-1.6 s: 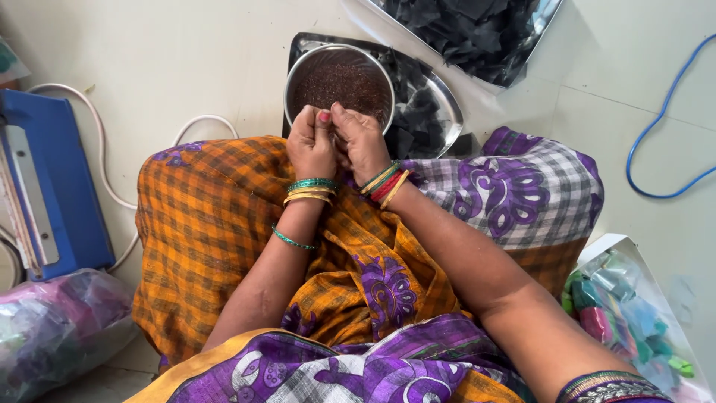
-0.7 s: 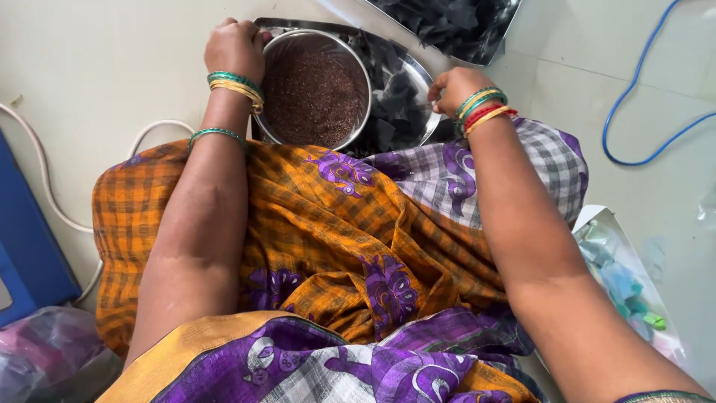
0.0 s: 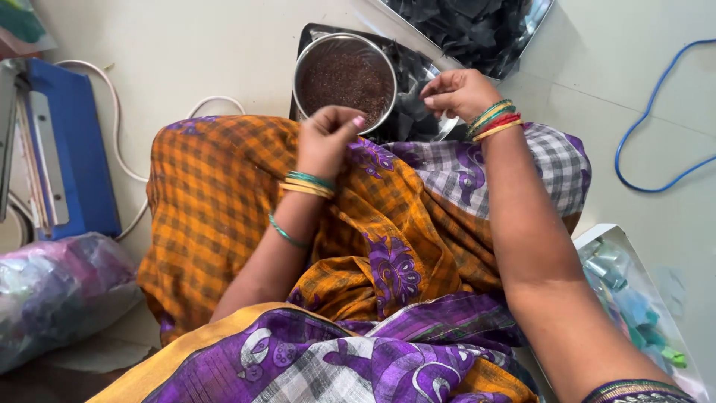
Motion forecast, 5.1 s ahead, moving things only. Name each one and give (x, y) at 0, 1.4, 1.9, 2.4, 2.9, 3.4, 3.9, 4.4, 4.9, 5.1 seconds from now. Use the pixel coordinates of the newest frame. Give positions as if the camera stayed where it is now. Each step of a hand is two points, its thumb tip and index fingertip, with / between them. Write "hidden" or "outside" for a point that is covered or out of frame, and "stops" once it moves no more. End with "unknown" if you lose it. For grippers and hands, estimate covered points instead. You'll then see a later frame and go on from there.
small black fabric piece: hidden hidden hidden hidden hidden hidden hidden (436, 89) (415, 97) (406, 105)
left hand: (357, 115)/(357, 111) (387, 159)/(388, 149) (402, 194)/(390, 192) (398, 178)/(388, 177) (364, 122)/(365, 120) (349, 118)/(350, 118) (350, 119)/(353, 119) (354, 122)/(358, 125) (383, 116)/(374, 101) (395, 110)/(390, 95)
right hand: (427, 104)/(426, 99) (414, 104)/(413, 100) (395, 121)/(399, 114) (422, 101)/(419, 98) (421, 107)/(417, 105) (404, 118)/(404, 102) (406, 120)/(403, 105) (429, 102)/(431, 92) (413, 110)/(410, 101) (408, 123)/(401, 114)

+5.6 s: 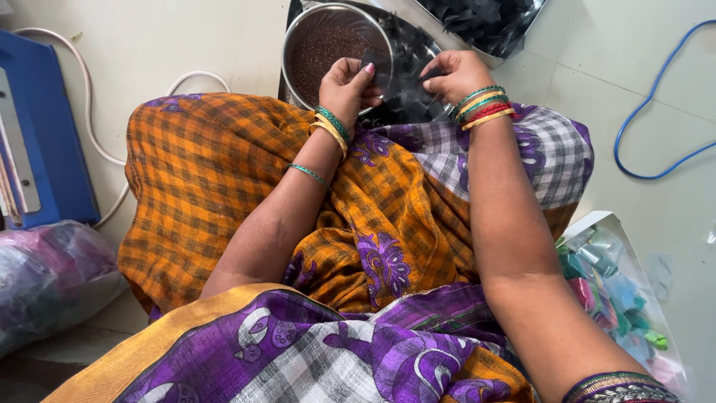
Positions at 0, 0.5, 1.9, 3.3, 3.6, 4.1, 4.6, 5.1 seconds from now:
small black fabric piece: (377, 65) (374, 65) (310, 82) (317, 88) (322, 95) (324, 97) (326, 98) (321, 91)
small black fabric piece: (433, 74) (409, 62) hidden hidden hidden hidden hidden hidden
left hand: (371, 65)/(368, 70) (364, 66)/(361, 71) (301, 73)/(304, 69) (306, 95)/(312, 80) (309, 98)/(315, 85) (313, 101)/(318, 89) (317, 104)/(323, 93) (307, 91)/(309, 82)
right hand: (424, 86)/(421, 78) (404, 54)/(405, 51) (341, 115)/(347, 100) (349, 102)/(347, 105) (336, 73)/(334, 73) (326, 73)/(322, 74) (332, 89)/(327, 82) (337, 87)/(331, 81)

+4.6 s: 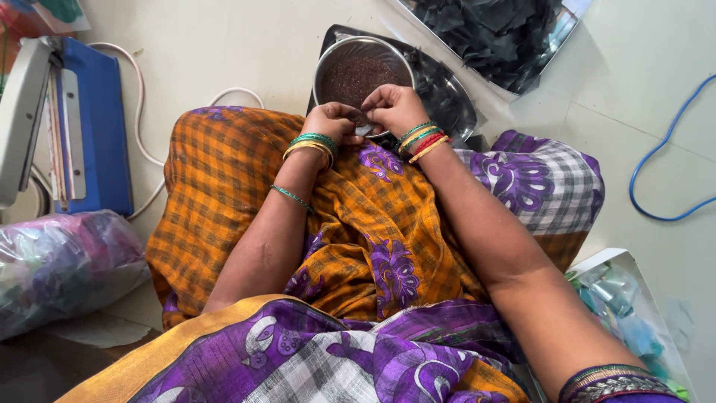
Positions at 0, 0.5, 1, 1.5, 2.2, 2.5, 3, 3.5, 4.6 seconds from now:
small black fabric piece: (361, 121) (358, 114) (353, 110) (356, 112) (360, 114) (359, 115) (360, 116) (360, 113) (347, 109)
left hand: (353, 126)/(359, 116) (345, 113)/(347, 105) (341, 110)/(344, 102) (352, 114)/(351, 109) (356, 114)/(352, 106) (359, 118)/(339, 98) (342, 114)/(335, 110) (357, 116)/(366, 119) (346, 106)/(351, 107)

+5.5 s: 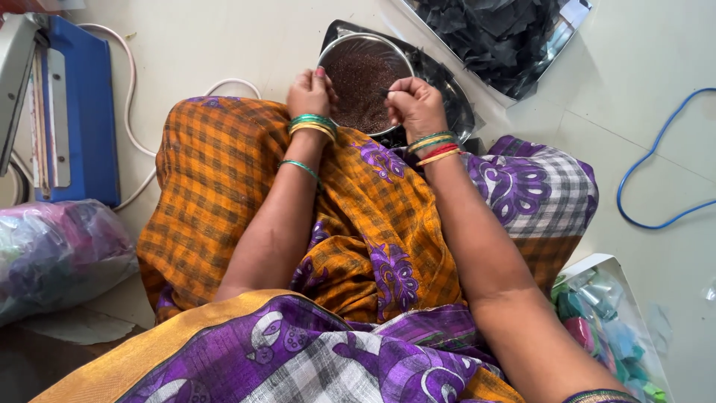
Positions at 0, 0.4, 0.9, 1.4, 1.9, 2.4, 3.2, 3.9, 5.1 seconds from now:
small black fabric piece: (321, 69) (377, 96) (373, 100) (370, 101) (392, 116) (372, 100) (368, 98) (373, 105) (369, 106)
left hand: (332, 76)/(339, 80) (380, 99)/(379, 88) (370, 95)/(360, 95) (372, 98)/(368, 98) (397, 123)/(398, 120) (368, 96)/(362, 93) (366, 99)/(362, 98) (371, 107)/(373, 112) (371, 107)/(373, 115)
right hand: (387, 95)/(388, 93) (388, 94)/(389, 90) (376, 108)/(373, 91) (381, 103)/(379, 97) (429, 66)/(379, 73) (376, 108)/(373, 93) (381, 111)/(373, 88) (375, 97)/(375, 96) (372, 104)/(376, 108)

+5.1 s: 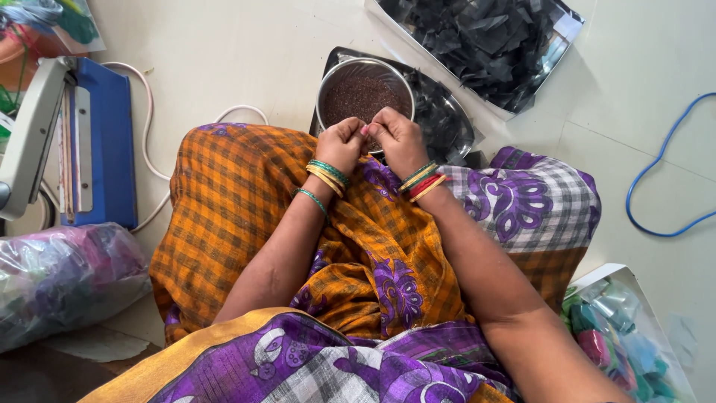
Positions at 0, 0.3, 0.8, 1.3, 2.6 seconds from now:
left hand: (368, 129)/(370, 137) (369, 128)/(371, 129) (366, 128)/(369, 136) (365, 126)/(366, 134) (344, 68)/(350, 52)
right hand: (369, 127)/(372, 131) (375, 114)/(373, 132) (386, 113)/(376, 119) (373, 113)/(377, 120) (440, 111)/(448, 108)

